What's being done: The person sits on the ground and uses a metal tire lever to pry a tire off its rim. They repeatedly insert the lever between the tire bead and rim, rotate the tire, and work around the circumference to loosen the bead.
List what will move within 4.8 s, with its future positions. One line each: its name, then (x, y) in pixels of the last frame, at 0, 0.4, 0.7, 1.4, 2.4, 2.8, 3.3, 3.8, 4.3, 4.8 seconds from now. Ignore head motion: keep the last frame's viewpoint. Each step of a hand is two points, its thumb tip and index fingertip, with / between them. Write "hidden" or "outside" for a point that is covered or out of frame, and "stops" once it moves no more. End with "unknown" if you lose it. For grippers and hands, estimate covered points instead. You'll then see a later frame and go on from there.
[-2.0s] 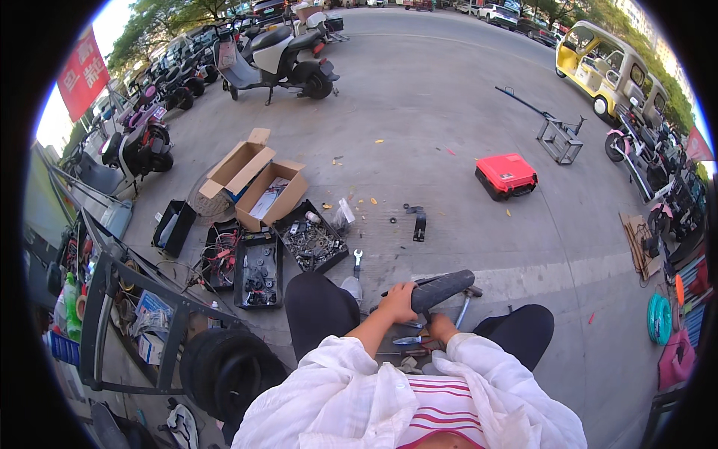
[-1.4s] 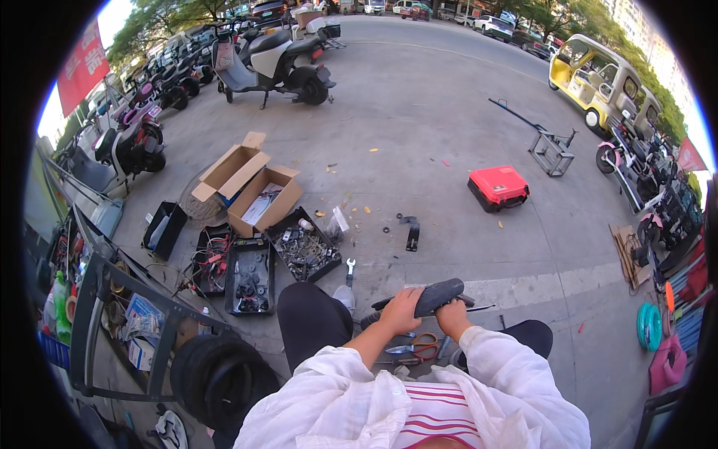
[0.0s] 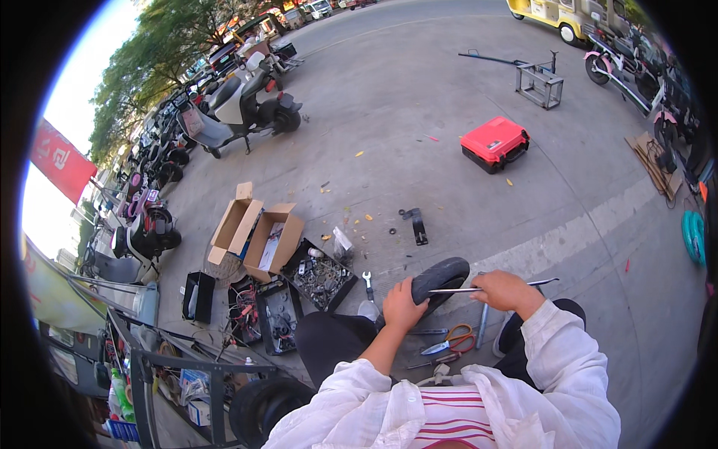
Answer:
small wheel with black tire: (432, 285) (432, 285) (431, 286) (430, 287) (431, 290) (430, 285) (431, 289) (423, 288) (412, 285) (418, 285)
metal tire lever: (491, 287) (490, 289) (487, 291) (483, 295) (484, 294) (486, 284) (469, 285) (464, 292) (444, 300) (435, 309)
left hand: (426, 301)/(411, 278) (426, 302)/(410, 280) (425, 302)/(408, 279) (421, 301)/(403, 278) (427, 302)/(412, 288) (422, 295)/(405, 279) (422, 299)/(406, 284) (412, 294)/(397, 279) (400, 286)/(380, 269) (410, 288)/(390, 266)
right hand: (473, 297)/(477, 291) (471, 299)/(475, 292) (468, 301)/(472, 294) (465, 305)/(469, 297) (473, 298)/(473, 292) (471, 292)/(471, 291) (451, 294)/(452, 291) (440, 296)/(444, 290) (441, 304)/(449, 304) (433, 315)/(436, 312)

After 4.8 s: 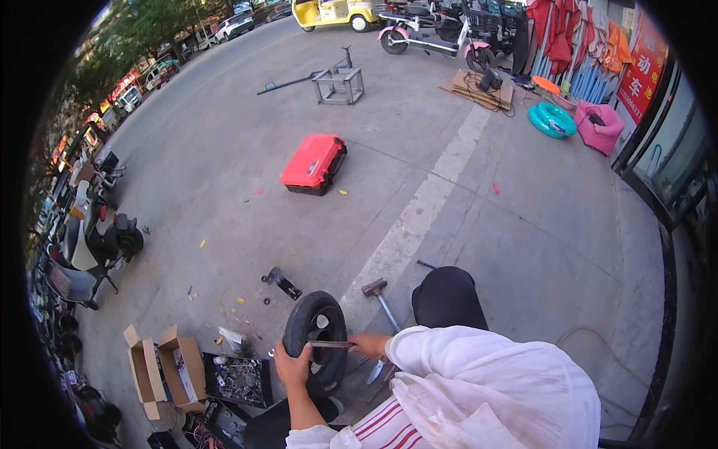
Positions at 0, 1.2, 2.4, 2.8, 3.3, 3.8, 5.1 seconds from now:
metal tire lever: (347, 345) (353, 290) (340, 302) (339, 301) (349, 321) (346, 330) (345, 340)
left hand: (309, 346)/(281, 338) (306, 340)/(279, 336) (306, 337)/(280, 339) (307, 336)/(279, 338) (301, 335)/(274, 339) (300, 332)/(270, 337) (292, 340)/(287, 343)
right hand: (349, 350)/(350, 346) (356, 294)/(350, 287) (346, 309)/(344, 309) (343, 312)/(342, 312) (350, 328)/(350, 326) (348, 334)/(345, 329) (352, 344)/(351, 342)

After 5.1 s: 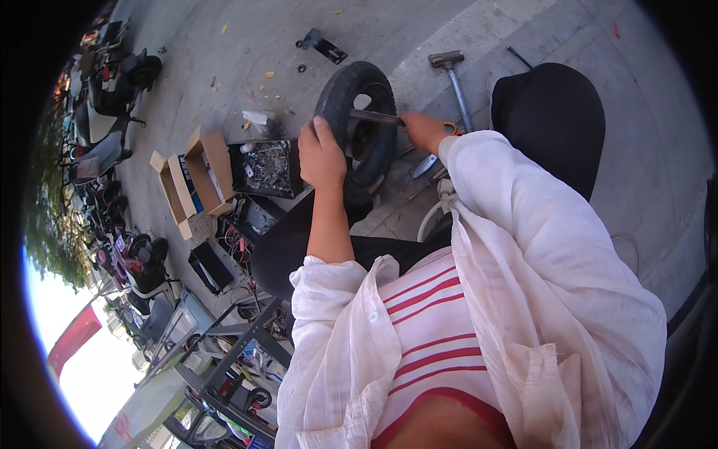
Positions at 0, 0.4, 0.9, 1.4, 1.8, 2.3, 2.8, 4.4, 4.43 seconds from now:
small wheel with black tire: (356, 126) (357, 131) (366, 122) (370, 123) (364, 84) (366, 93) (356, 98) (347, 100) (347, 101)
metal tire lever: (395, 120) (417, 126) (455, 28) (420, 9) outside (425, 18) (427, 65) (401, 92) (400, 92)
left hand: (318, 120)/(314, 122) (336, 127)/(317, 133) (380, 133)/(341, 111) (370, 121)/(333, 102) (350, 124)/(308, 103) (357, 111)/(319, 96) (337, 107)/(299, 100) (336, 114)/(295, 104) (337, 115)/(295, 104)
right hand: (404, 127)/(403, 124) (434, 134)/(432, 133) (461, 38)/(470, 38) (426, 13)/(435, 12) outside (429, 25)/(434, 16) (434, 67)/(430, 58) (400, 101)/(394, 93) (399, 101)/(393, 93)

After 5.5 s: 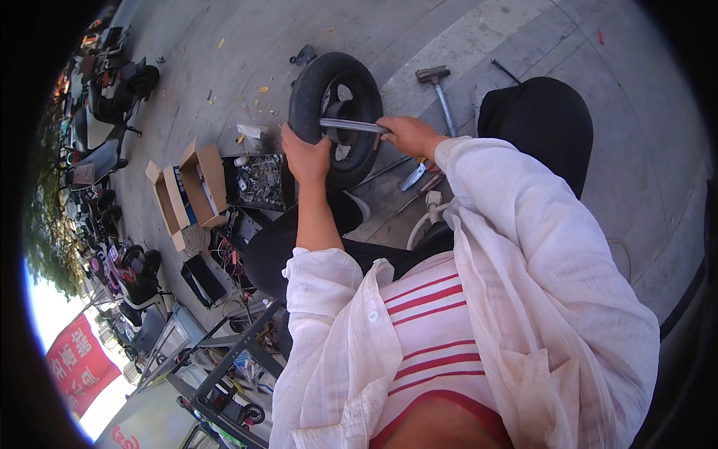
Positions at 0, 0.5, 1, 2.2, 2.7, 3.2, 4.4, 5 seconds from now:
small wheel with black tire: (335, 119) (340, 119) (349, 123) (347, 138) (352, 137) (357, 144) (362, 113) (357, 110)
metal tire lever: (379, 129) (377, 132) (379, 138) (415, 46) (349, 43) (351, 23) (374, 3) (388, 29)
left hand: (326, 136)/(285, 123) (337, 142)/(292, 126) (343, 146)/(304, 139) (345, 156)/(310, 143) (359, 149)/(323, 143) (360, 137)/(327, 129) (372, 141)/(343, 115) (370, 127)/(335, 120)
right hand: (383, 135)/(380, 129) (386, 140)/(385, 135) (391, 139)/(388, 139) (415, 47)/(419, 44) (359, 58)/(362, 57) (353, 35)/(367, 37) (387, 10)/(405, 15) (401, 35)/(408, 26)

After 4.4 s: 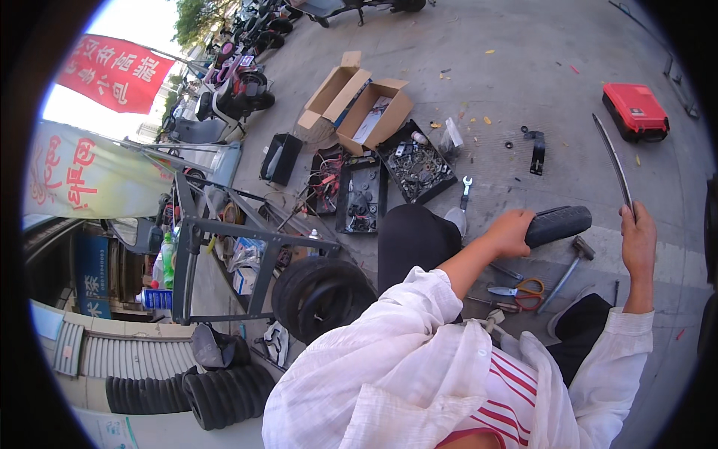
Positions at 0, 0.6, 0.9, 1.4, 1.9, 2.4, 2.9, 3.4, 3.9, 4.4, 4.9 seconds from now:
small wheel with black tire: (544, 229) (543, 223) (542, 224) (531, 218) (530, 219) (528, 216) (526, 215) (527, 215) (526, 213) (529, 215) (527, 231)
metal tire lever: (626, 193) (615, 216) (608, 231) (595, 241) (586, 234) (570, 241) (562, 244) (558, 244) (539, 251) (543, 257) (617, 212)
left hand: (530, 250)/(533, 215) (536, 241)/(526, 211) (531, 238)/(527, 207) (519, 215)/(506, 190) (519, 216)/(505, 190) (517, 214)/(501, 185) (515, 213)/(499, 182) (514, 215)/(500, 177) (513, 215)/(504, 174) (525, 211)/(503, 178) (529, 229)/(506, 214)
right hand: (627, 207)/(628, 219) (617, 228)/(624, 227) (610, 241)/(617, 233) (601, 249)/(600, 242) (577, 237)/(576, 234) (566, 248)/(570, 245) (558, 250)/(559, 244) (553, 250)/(555, 245) (537, 262)/(539, 257) (552, 271)/(551, 265) (613, 218)/(618, 218)

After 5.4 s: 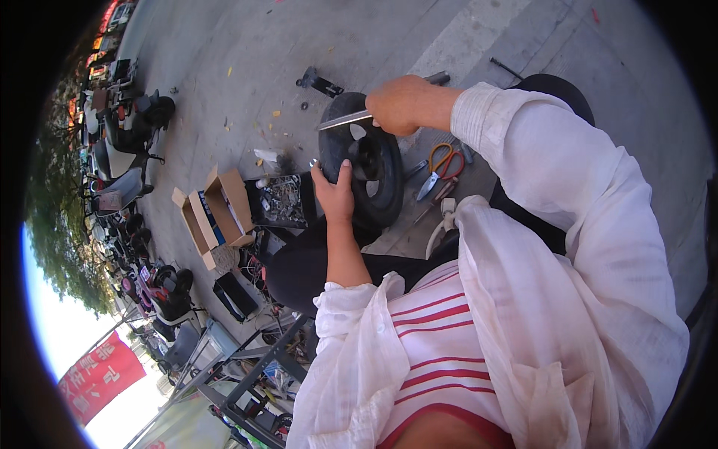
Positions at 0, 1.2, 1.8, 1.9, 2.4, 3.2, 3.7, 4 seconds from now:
metal tire lever: (379, 110) (375, 81) (393, 80) (393, 80) (400, 84) (400, 83) (398, 83) (379, 110)
left hand: (346, 163)/(321, 160) (355, 158)/(336, 161) (354, 158)/(333, 162) (354, 158)/(333, 162) (353, 158)/(334, 162) (351, 158)/(330, 162) (349, 158)/(323, 159) (351, 157)/(311, 147)
right hand: (386, 125)/(391, 114) (377, 79)/(386, 73) (408, 70)/(397, 69) (410, 71)/(400, 69) (402, 80)/(409, 72) (408, 77)/(406, 72) (409, 75)/(403, 73) (389, 109)/(399, 98)

